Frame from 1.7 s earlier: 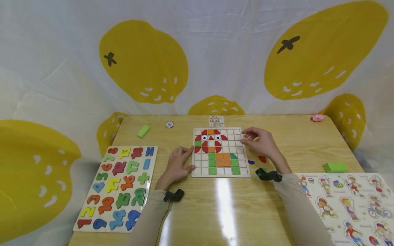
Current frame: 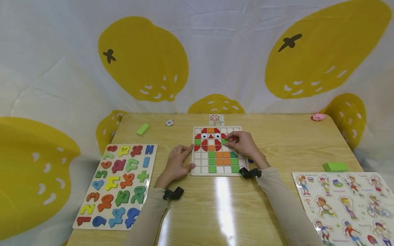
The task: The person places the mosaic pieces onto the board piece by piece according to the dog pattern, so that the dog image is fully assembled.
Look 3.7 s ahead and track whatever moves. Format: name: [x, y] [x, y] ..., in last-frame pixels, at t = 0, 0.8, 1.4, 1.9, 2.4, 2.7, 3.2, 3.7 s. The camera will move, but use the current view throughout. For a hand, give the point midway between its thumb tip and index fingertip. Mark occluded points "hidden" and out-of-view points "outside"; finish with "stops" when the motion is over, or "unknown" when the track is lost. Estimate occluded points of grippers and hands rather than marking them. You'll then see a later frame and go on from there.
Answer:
red quarter-circle mosaic piece: hidden [262, 159] [233, 145] [226, 147] stops
small blue mosaic piece: [251, 161] [251, 161] [251, 161] [251, 161] [251, 161] [250, 161] [249, 154] [242, 156]
right hand: [226, 143] [265, 162] [236, 148] [229, 147] [245, 149] [253, 161] [252, 156] [242, 154]

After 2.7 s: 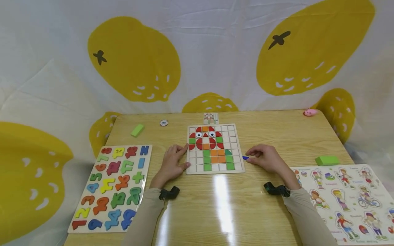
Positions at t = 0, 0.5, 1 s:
small blue mosaic piece: [245, 158] [244, 151] [236, 153]
right hand: [248, 158] [246, 153] [237, 151]

